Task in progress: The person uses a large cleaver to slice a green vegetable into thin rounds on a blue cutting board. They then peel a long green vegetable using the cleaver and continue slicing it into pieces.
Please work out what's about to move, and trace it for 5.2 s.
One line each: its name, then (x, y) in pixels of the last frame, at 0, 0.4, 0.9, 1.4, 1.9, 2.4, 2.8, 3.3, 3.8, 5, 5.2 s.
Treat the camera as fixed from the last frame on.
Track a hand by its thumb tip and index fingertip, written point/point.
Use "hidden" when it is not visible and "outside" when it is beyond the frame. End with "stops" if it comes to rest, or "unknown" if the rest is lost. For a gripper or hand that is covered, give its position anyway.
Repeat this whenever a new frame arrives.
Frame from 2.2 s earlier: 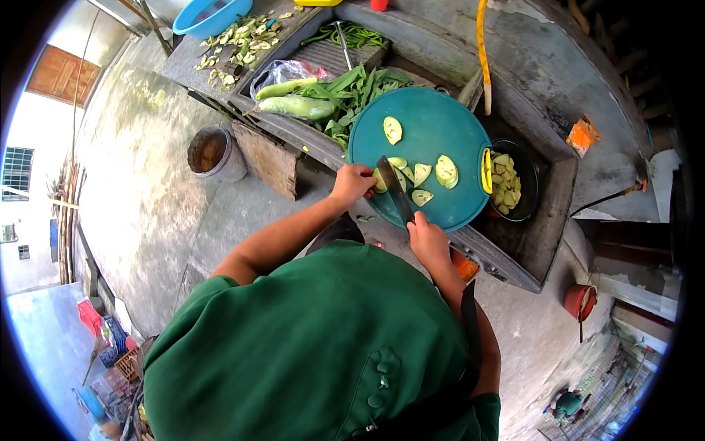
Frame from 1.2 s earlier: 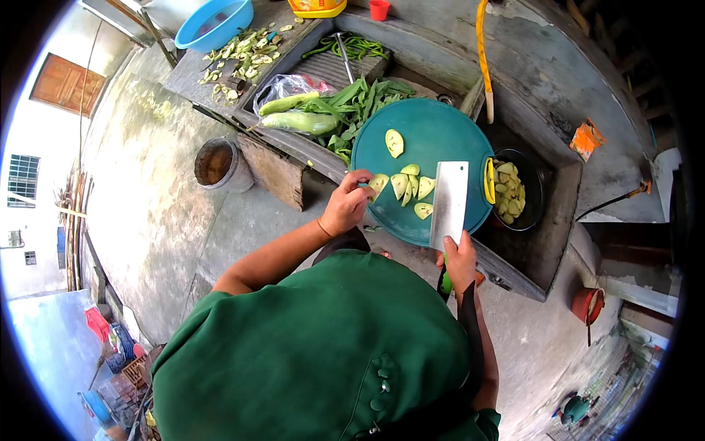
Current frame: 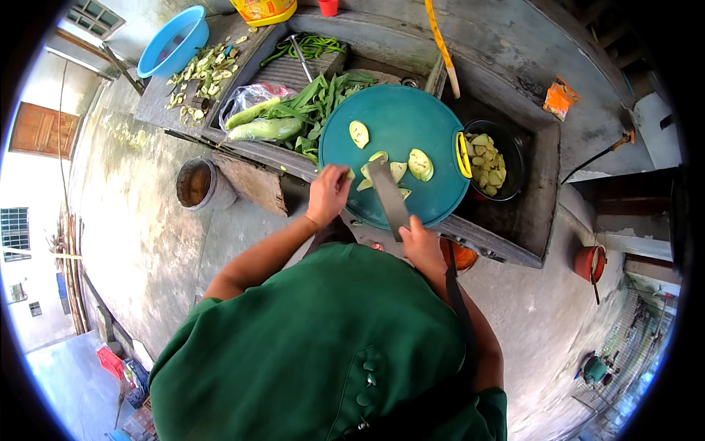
cleaver with green handle: (389, 198) (466, 221) (466, 242) (466, 248) (458, 235) (457, 239) (455, 237) (445, 233) (425, 219) (438, 225) (429, 218)
small eggplant wedge: (348, 174) (404, 143) hidden hidden hidden hidden hidden hidden hidden hidden hidden
thick eggplant slice: (420, 164) (420, 164) (420, 164) (420, 164) (411, 157) (393, 149) (393, 153) (386, 175) (351, 189) (388, 154) (373, 156)
left hand: (349, 180)/(349, 172) (400, 145)/(408, 143) (406, 148)/(412, 139) (435, 167)/(433, 157) (409, 156)/(408, 145) (382, 154)/(391, 136) (383, 156)/(391, 140) (369, 169)/(377, 168) (338, 186)/(345, 183) (374, 144)/(378, 146) (360, 152)/(363, 153)
right hand: (402, 229)/(408, 226) (461, 251)/(461, 252) (457, 271)/(457, 273) (454, 278)/(456, 276) (452, 265)/(453, 262) (452, 267)/(453, 269) (450, 266)/(451, 268) (445, 265)/(448, 255) (429, 251)/(431, 246) (439, 258)/(441, 255) (432, 249)/(435, 250)

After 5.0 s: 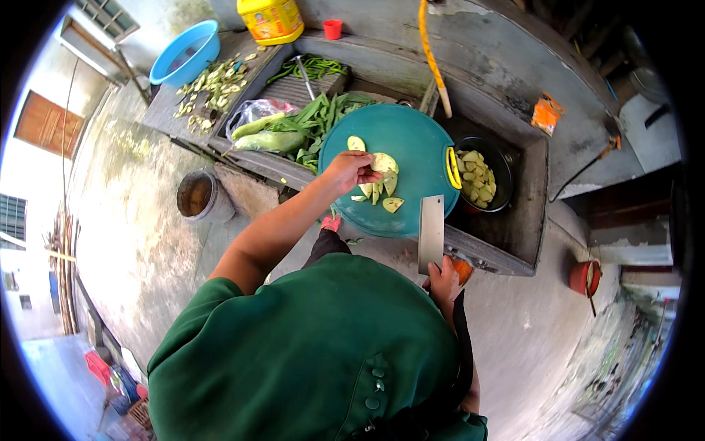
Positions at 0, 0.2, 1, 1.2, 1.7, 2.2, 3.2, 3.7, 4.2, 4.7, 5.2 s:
cleaver with green handle: (431, 234) (422, 227) (383, 208) (384, 206) (377, 205) (372, 207) (366, 203) (399, 198) (404, 214) (397, 219) (366, 211)
thick eggplant slice: (383, 164) (371, 166) (340, 189) (346, 190) (342, 193) (346, 191) (352, 191) (333, 171) (342, 176) (344, 199) (345, 199)
left hand: (371, 157)/(374, 158) (358, 163)/(360, 165) (336, 205)/(338, 198) (343, 211)/(346, 201) (339, 212)/(342, 203) (342, 202)/(344, 186) (341, 201)/(346, 189) (329, 173)/(334, 168) (340, 187)/(343, 171) (336, 194)/(346, 195) (340, 205)/(339, 200)
right hand: (432, 264)/(433, 262) (425, 256)/(427, 257) (395, 236)/(402, 232) (396, 237)/(401, 233) (390, 237)/(397, 232) (387, 236)/(394, 232) (389, 235)/(391, 228) (405, 227)/(412, 231) (410, 243)/(413, 242) (406, 250)/(412, 248) (387, 241)/(394, 238)

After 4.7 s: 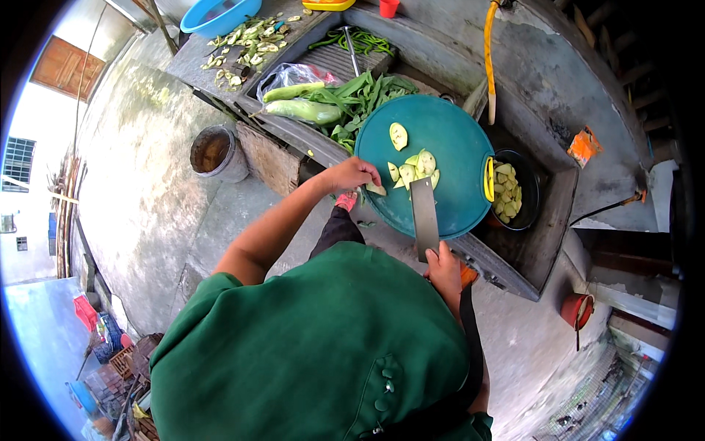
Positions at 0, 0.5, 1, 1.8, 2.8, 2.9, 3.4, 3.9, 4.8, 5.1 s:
cleaver with green handle: (425, 218) (396, 205) (390, 202) (468, 216) (468, 241) (469, 239) (452, 225) (457, 224) (406, 197) (402, 156)
bunch of cut eggplant pieces: (416, 171) (416, 171) (416, 171) (416, 171) (416, 171) (416, 171) (416, 171) (416, 171) (420, 162) (413, 131)
thick eggplant slice: (376, 187) (377, 188) (378, 189) (404, 146) hidden hidden hidden hidden hidden hidden
round eggplant slice: (425, 162) (425, 162) (425, 162) (425, 162) (428, 160) (428, 157) (400, 153) (386, 158) hidden hidden
left hand: (368, 180)/(378, 183) (370, 193)/(371, 188) (369, 195)/(373, 191) (401, 151)/(404, 147) (422, 166)/(424, 153) (421, 161)/(424, 150) (388, 150)/(394, 145) (377, 154)/(380, 141) (417, 198)/(430, 169) (421, 156)/(424, 127)
right hand: (428, 252)/(433, 252) (412, 240)/(419, 238) (409, 234)/(414, 229) (462, 246)/(461, 247) (457, 272)/(457, 272) (457, 270)/(457, 270) (448, 258)/(449, 259) (451, 250)/(450, 249) (391, 201)/(399, 197) (399, 170)/(402, 164)

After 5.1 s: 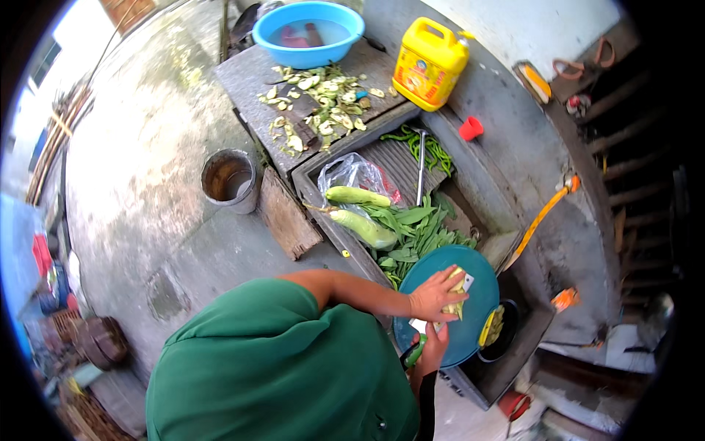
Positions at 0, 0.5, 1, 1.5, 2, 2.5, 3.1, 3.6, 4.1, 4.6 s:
cleaver with green handle: (437, 309) (365, 173) (417, 167) (471, 371) (431, 387) (450, 300) (442, 309) (434, 302) (440, 294) (476, 247)
slender light green eggplant: (357, 196) (357, 196) (357, 196) (357, 196) (357, 196) (357, 196) (370, 197) (351, 162) (383, 168) (363, 179)
bunch of cut eggplant pieces: (455, 292) (364, 148) (322, 92) hidden hidden hidden hidden hidden hidden hidden
left hand: (452, 315)/(465, 293) (374, 152)/(362, 136) (327, 86)/(322, 80) (442, 256)/(455, 261) (445, 305)/(451, 304) (343, 116)/(350, 106) (355, 211)/(365, 195) (343, 171)/(354, 177) (363, 188)/(388, 166) (376, 183)/(378, 182)
right hand: (432, 321)/(434, 313) (359, 185)/(359, 181) (413, 193)/(414, 191) (455, 374)/(451, 377) (417, 393)/(414, 396) (441, 319)/(438, 319) (430, 324)/(427, 324) (426, 317)/(425, 315) (428, 311)/(429, 309) (445, 276)/(452, 270)

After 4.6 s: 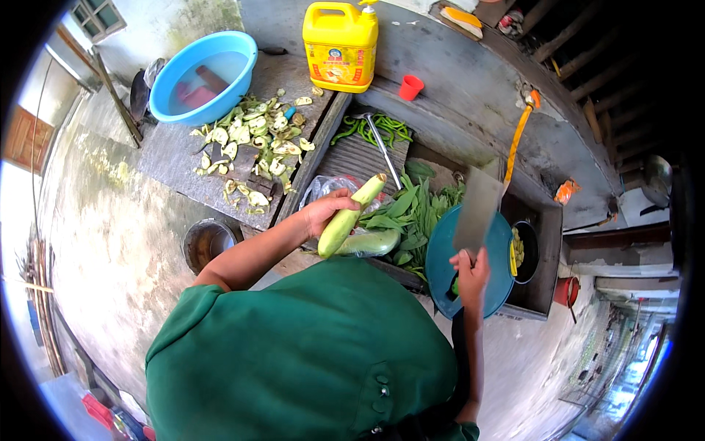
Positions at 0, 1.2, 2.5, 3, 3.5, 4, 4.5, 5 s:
cleaver with green handle: (477, 213) (244, 219) (224, 199) (234, 170) (247, 168) (227, 201) (250, 172) (249, 213)
slender light green eggplant: (349, 216) (268, 271) (237, 235) (233, 222) (237, 229) (242, 237) (213, 237) (219, 194)
left hand: (359, 205)/(358, 199) (266, 223)/(276, 217) (249, 200)/(247, 194) (230, 193)/(243, 184) (242, 193)/(252, 185) (248, 196)/(254, 195) (227, 207)/(236, 194) (221, 166)/(229, 167)
right hand: (463, 253)/(465, 243) (290, 209)/(269, 198) (263, 183)/(250, 175) (274, 174)/(260, 164) (286, 170)/(278, 167) (267, 188)/(254, 181) (291, 171)/(284, 166) (293, 192)/(285, 187)

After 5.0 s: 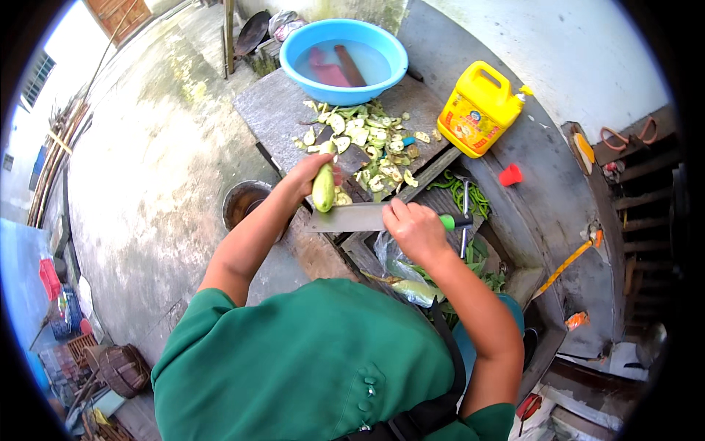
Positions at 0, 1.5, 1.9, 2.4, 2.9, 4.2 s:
cleaver with green handle: (350, 218) (506, 370) (455, 364) (396, 308) (360, 264) (365, 195)
slender light green eggplant: (324, 181) (484, 341) (474, 316) (427, 262) (381, 241) (358, 229)
left hand: (334, 155)/(338, 160) (506, 324)/(501, 334) (484, 293)/(488, 309) (428, 230)/(442, 256) (374, 206)/(392, 227) (355, 189)/(370, 199)
right hand: (401, 223)/(397, 215) (489, 391)/(492, 387) (477, 372)/(485, 365) (437, 314)/(438, 300) (405, 274)/(398, 258) (388, 228)/(382, 215)

